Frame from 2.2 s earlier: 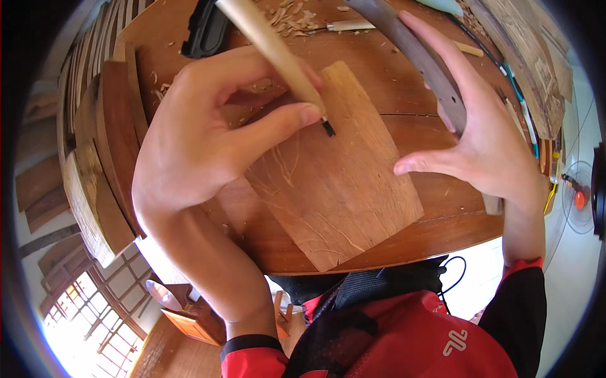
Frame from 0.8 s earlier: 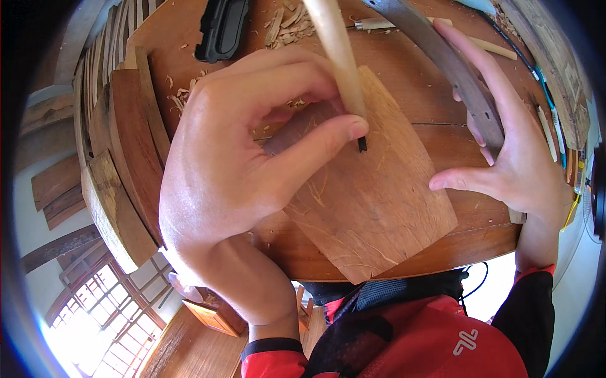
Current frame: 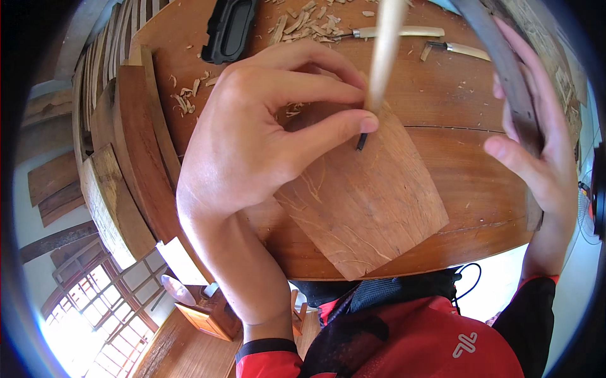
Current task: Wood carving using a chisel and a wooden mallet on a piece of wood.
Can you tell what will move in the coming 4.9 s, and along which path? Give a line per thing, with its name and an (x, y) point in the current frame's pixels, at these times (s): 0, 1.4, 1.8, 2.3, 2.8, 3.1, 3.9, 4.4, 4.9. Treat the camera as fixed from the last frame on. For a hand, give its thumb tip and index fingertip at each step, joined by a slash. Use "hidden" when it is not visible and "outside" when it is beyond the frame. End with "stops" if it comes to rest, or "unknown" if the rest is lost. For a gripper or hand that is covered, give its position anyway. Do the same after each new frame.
wood-handled carving chisel: (383, 62) (211, 30) (194, 38) (225, 20) (251, 136) outside hidden hidden hidden
long dark wooden mallet stick: (513, 90) (524, 98) (527, 89) (519, 91) (482, 136) hidden hidden hidden hidden
carved wooden board: (360, 184) (360, 184) (360, 184) (360, 184) (399, 186) (515, 367) hidden hidden hidden
left hand: (351, 128)/(354, 103) (227, 47)/(221, 52) (210, 52)/(207, 54) (240, 35)/(235, 40) (263, 171)/(283, 168) outside unknown
right hand: (477, 160)/(501, 36) (550, 118)/(514, 68) (559, 123)/(522, 82) (542, 112)/(513, 68) (458, 165)/(465, 80) unknown

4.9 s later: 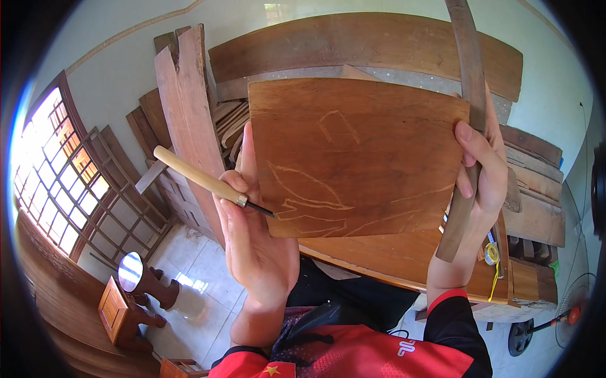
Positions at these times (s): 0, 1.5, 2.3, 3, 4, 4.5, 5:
wood-handled carving chisel: (208, 182) (317, 190) (342, 186) (345, 187) (354, 182) (346, 189) (362, 201)
long dark wooden mallet stick: (475, 118) (397, 228) (398, 199) (418, 173) (479, 171) (525, 141) (418, 186)
carved wooden board: (358, 158) (350, 232) (351, 235) (351, 235) (351, 235) (351, 235) (337, 240)
left hand: (213, 203)/(233, 180) (316, 199)/(319, 205) (339, 199)/(337, 198) (340, 196)/(340, 197) (357, 187)/(350, 189) (349, 194)/(345, 198) (358, 207)/(356, 207)
right hand: (457, 126)/(469, 76) (381, 224)/(404, 218) (386, 207)/(403, 188) (417, 175)/(420, 159) (478, 168)/(477, 158) (542, 142)/(539, 136) (412, 190)/(418, 180)

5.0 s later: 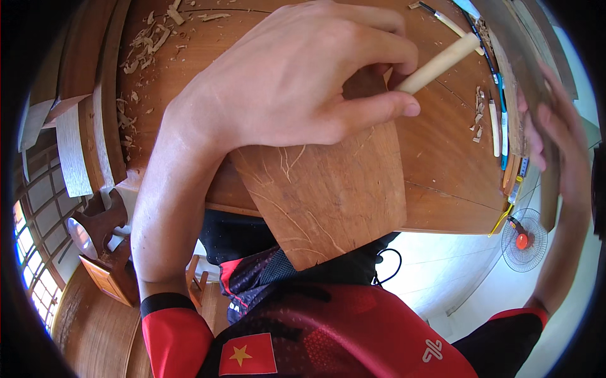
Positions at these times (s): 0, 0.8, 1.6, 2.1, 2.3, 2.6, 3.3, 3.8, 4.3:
wood-handled carving chisel: (424, 76) (428, 76) (408, 77) (401, 83) (397, 81) (402, 79) (406, 77) (408, 87) (331, 63)
long dark wooden mallet stick: (532, 94) (510, 150) (509, 129) (533, 120) (536, 116) (531, 106) (550, 121) (464, 134) (449, 150)
carved wooden board: (322, 163) (327, 176) (327, 176) (327, 176) (327, 176) (327, 176) (327, 176) (327, 176) (316, 176)
left hand: (410, 102)/(391, 78) (403, 109)/(387, 92) (398, 109)/(385, 93) (404, 116)/(393, 99) (400, 108)/(391, 86) (381, 113)/(372, 88) (359, 124)/(347, 104) (363, 127)/(355, 107) (321, 80)/(311, 70)
right hand: (530, 106)/(522, 64) (509, 192)/(512, 136) (519, 172)/(520, 118) (537, 152)/(530, 109) (544, 145)/(533, 100) (550, 132)/(547, 91) (557, 134)/(553, 116) (429, 247)/(489, 133) (389, 195)/(444, 87)

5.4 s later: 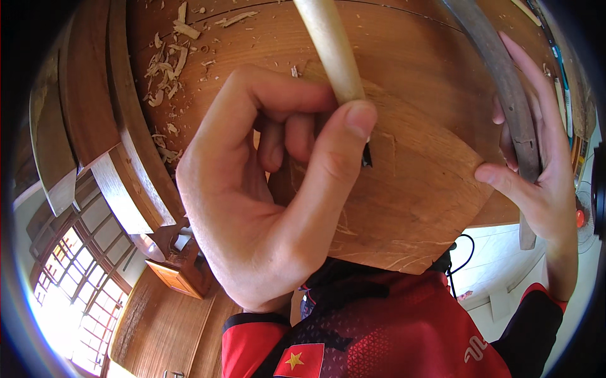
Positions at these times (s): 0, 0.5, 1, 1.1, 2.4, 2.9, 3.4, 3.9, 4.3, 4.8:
wood-handled carving chisel: (334, 52) (209, 58) (206, 54) (183, 75) hidden hidden outside outside outside outside
long dark wooden mallet stick: (511, 99) (509, 104) (510, 108) (510, 105) hidden hidden (547, 136) (532, 123) (572, 98) (561, 63)
carved wooden board: (377, 178) (372, 173) (384, 178) (382, 173) (590, 203) hidden (498, 185) (457, 156) (470, 159) (470, 159)
left hand: (341, 112)/(323, 112) (190, 107)/(219, 78) (209, 102)/(250, 63) (158, 111)/(208, 62) unknown
right hand: (474, 178)/(505, 52) (471, 184)/(505, 55) (465, 179)/(493, 56) (467, 163)/(498, 45) unknown

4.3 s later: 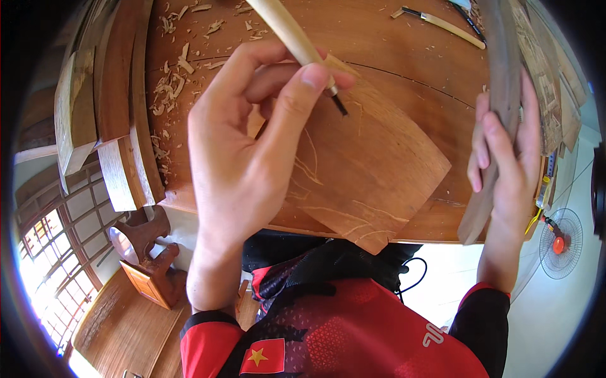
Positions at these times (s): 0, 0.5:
wood-handled carving chisel: (299, 45) (340, 47)
long dark wooden mallet stick: (505, 109) (487, 76)
left hand: (318, 72)/(316, 56) (335, 72)/(336, 59)
right hand: (490, 116)/(506, 65) (479, 109)/(474, 42)

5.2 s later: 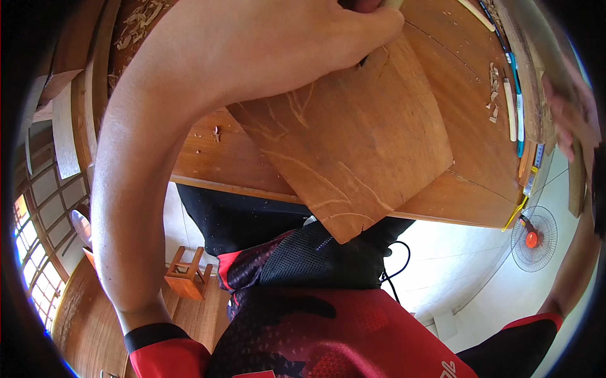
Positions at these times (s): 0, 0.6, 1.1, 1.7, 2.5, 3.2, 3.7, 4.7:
wood-handled carving chisel: (393, 6) (394, 1) (398, 3) (401, 7) (408, 40) (398, 55) (396, 72) (371, 94)
long dark wooden mallet stick: (561, 94) (551, 100) (561, 107) (541, 115) (534, 143) (507, 172) (497, 187) (475, 196)
left hand: (410, 16)/(364, 13) (412, 24)/(359, 19) (395, 22)/(342, 19) (400, 29)/(349, 21) (418, 67)/(356, 52) (387, 76)/(345, 64) (398, 91)/(352, 71) (449, 179)/(398, 134)
right hand: (548, 110)/(532, 63) (551, 125)/(538, 88) (550, 127)/(543, 86) (531, 161)/(526, 111) (522, 186)/(523, 152) (475, 217)/(484, 180) (478, 224)/(484, 204) (462, 241)/(458, 219)

